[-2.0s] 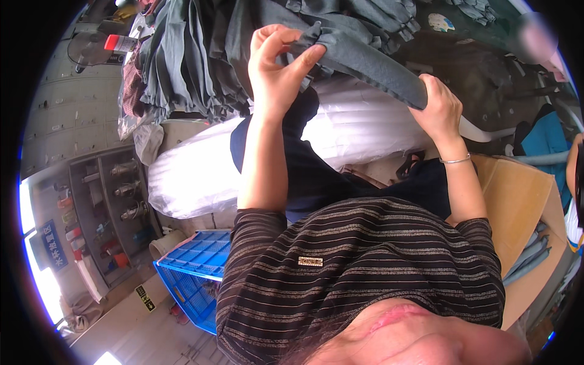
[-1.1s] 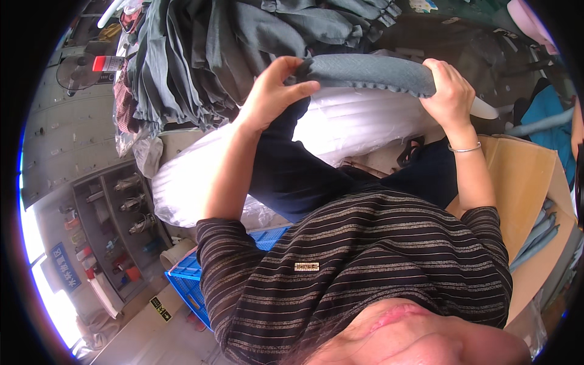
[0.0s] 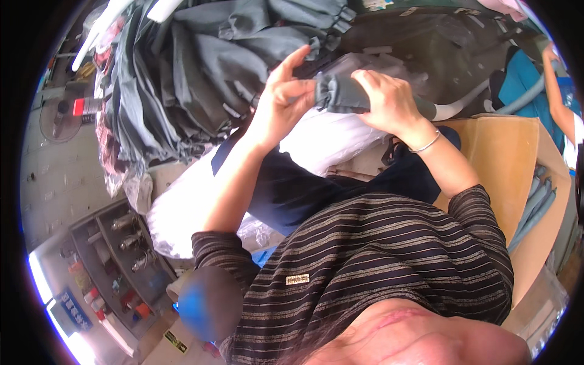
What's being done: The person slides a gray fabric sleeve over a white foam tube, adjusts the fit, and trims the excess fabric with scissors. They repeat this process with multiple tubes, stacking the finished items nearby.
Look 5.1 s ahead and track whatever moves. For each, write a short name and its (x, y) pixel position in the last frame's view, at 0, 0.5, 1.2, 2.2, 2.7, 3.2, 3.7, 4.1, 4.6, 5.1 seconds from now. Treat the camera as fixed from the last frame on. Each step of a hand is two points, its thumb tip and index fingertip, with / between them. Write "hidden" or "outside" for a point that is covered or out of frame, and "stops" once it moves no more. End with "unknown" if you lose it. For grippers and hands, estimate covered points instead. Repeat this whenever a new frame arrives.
gray fabric sleeve: (356, 95) (350, 93) (349, 101) (348, 99) (352, 97) (342, 92) (337, 84) (330, 78) (333, 83) (330, 87)
white foam tube: (443, 111) (448, 104) (443, 87) (444, 101) (445, 93) (418, 95) (412, 91) (412, 81) (422, 102) (441, 96)
left hand: (316, 97)/(319, 88) (318, 98)/(326, 85) (327, 116)/(333, 108) (312, 102)/(317, 99) (324, 106)/(333, 99) (330, 99)/(326, 93) (323, 95)/(317, 84) (328, 96)/(326, 90) (333, 99)/(324, 88) (319, 101)/(316, 89)
right hand: (355, 104)/(354, 77) (355, 104)/(351, 78) (362, 96)/(350, 81) (361, 103)/(348, 82) (364, 94)/(353, 76) (334, 98)/(334, 72) (334, 102)/(339, 69) (337, 82)/(347, 84) (341, 79)/(352, 80) (334, 84)/(328, 69)

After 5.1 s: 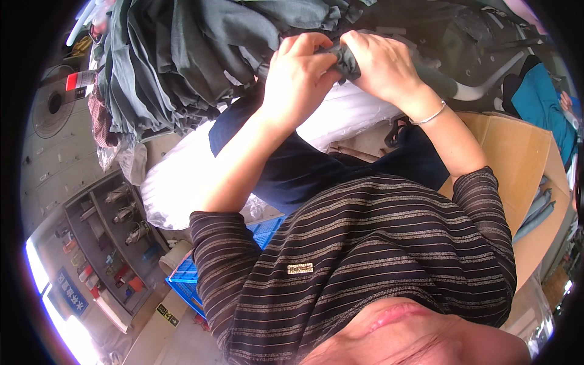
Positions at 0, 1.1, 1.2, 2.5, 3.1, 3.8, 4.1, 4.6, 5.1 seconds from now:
gray fabric sleeve: (348, 62) (357, 62) (357, 62) (352, 71) (371, 72) (361, 92) (359, 107) (361, 113) (367, 130)
white foam tube: (466, 92) (449, 82) (449, 82) (461, 87) (465, 97) (448, 79) (464, 73) (480, 76) (461, 59)
left hand: (334, 75)/(332, 61) (341, 58)/(341, 53) (340, 58)/(340, 54) (335, 77)/(330, 66) (329, 65)/(331, 84) (339, 91)/(314, 97) (333, 105)/(306, 120) (331, 104)/(319, 106) (346, 143)/(329, 140)
right hand: (351, 59)/(347, 42) (348, 67)/(351, 41) (348, 67)/(351, 42) (351, 71)/(351, 50) (367, 83)/(366, 59) (355, 103)/(343, 69) (363, 143)/(340, 114) (363, 134)/(335, 110) (378, 161)/(353, 135)

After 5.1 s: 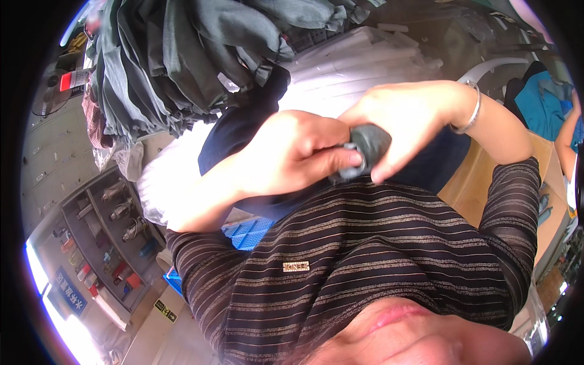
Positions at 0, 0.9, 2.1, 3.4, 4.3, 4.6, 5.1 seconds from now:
gray fabric sleeve: (370, 144) (380, 108) (399, 117) (390, 65) (351, 48) (370, 58) (336, 72)
white foam tube: (474, 75) (464, 75) (490, 99) (503, 75) (477, 135) (474, 128) (498, 126)
left hand: (349, 159)/(331, 154) (351, 131)/(335, 87) (364, 126)/(337, 139) (299, 87)/(309, 49) outside (379, 22)/outside (224, 11)/(229, 37)
right hand: (381, 177)/(356, 147) (391, 128)/(382, 108) (407, 140)/(392, 114) (422, 100)/(408, 70) (353, 78)/(357, 51) (351, 75)/(354, 44) (360, 106)/(352, 75)

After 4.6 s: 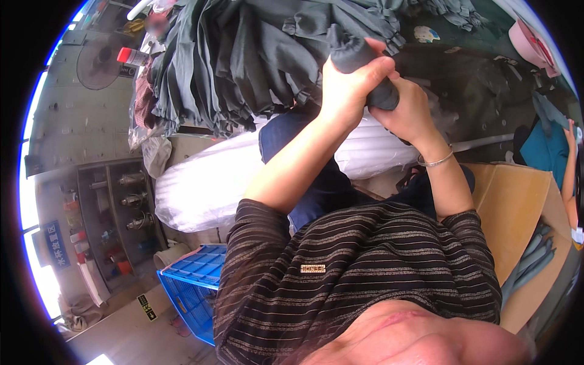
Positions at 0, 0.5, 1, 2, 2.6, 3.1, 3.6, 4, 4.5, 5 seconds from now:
gray fabric sleeve: (381, 91) (356, 99) (332, 92) (345, 83) (325, 107) (323, 82) (302, 99) (294, 92) (280, 126) (266, 118)
white foam tube: (461, 146) (482, 142) (473, 152) (459, 130) (473, 144) (470, 141) (465, 138) (410, 119) (461, 138) (403, 121)
left hand: (385, 62)/(377, 45) (288, 40)/(288, 60) (269, 38)/(273, 32) (311, 47)/(306, 39) (212, 69)/(217, 76) (261, 48)/(270, 47) (235, 69)/(241, 71) (220, 75)/(225, 76) (170, 108)/(174, 114) (148, 116)/(155, 119)
right hand: (368, 106)/(373, 82) (373, 130)/(369, 107) (399, 146)/(401, 130) (347, 117)/(352, 74) (409, 156)/(406, 133) (389, 137)/(389, 98) (394, 142)/(392, 114) (394, 129)/(396, 89) (388, 147)/(392, 121) (391, 121)/(386, 83)

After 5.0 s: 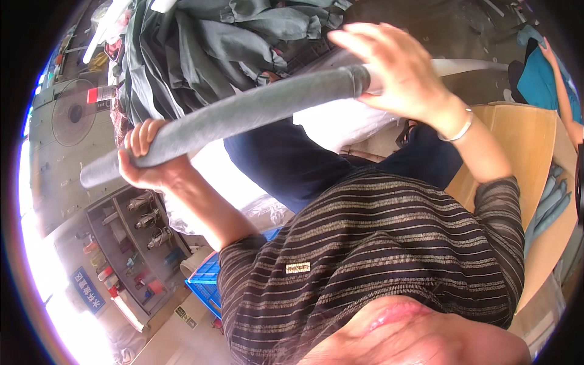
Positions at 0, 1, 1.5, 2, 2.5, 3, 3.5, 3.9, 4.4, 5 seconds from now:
gray fabric sleeve: (228, 116) (210, 111) (183, 59) (185, 59) (195, 58) (230, 58) (226, 51) (190, 59) (206, 55) (237, 47)
white foam tube: (374, 78) (331, 77) (299, 72) (313, 74) (314, 78) (307, 92) (315, 83) (301, 78) (324, 90) (318, 86)
left hand: (118, 157)/(126, 156) (137, 148)/(150, 124) (185, 45)/(220, 42) (201, 44)/(235, 41) (208, 45)/(239, 41) (192, 34)/(209, 37) (168, 54)/(203, 27) (197, 37)/(217, 35) (212, 29)/(235, 35) (194, 53)/(235, 20)
right hand: (360, 82)/(335, 43) (345, 91)/(348, 62) (291, 75)/(294, 46) (294, 65)/(293, 40) (297, 50)/(297, 45) (313, 60)/(315, 57) (326, 59)/(334, 54) (290, 50)/(299, 44) (303, 67)/(310, 60) (321, 65)/(341, 56)

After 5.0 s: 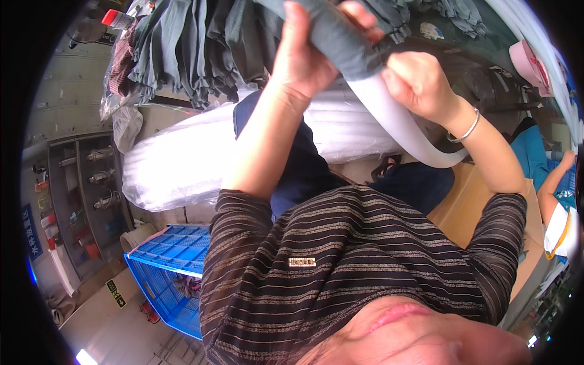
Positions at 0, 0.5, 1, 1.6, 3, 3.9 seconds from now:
gray fabric sleeve: (324, 26) (267, 7) (314, 32) (271, 13) (304, 132) (337, 119)
white foam tube: (376, 96) (372, 90) (365, 102) (363, 65) (451, 106) (421, 92)
left hand: (292, 4)/(341, 3) (317, 12)/(338, 24) outside/(311, 5) outside (387, 124)/(366, 101) (405, 92)/(395, 105)
right hand: (379, 80)/(397, 81) (355, 69)/(355, 50) (367, 73)/(379, 77) (359, 80)/(373, 34) (390, 105)/(388, 88) (541, 84)/(542, 80)

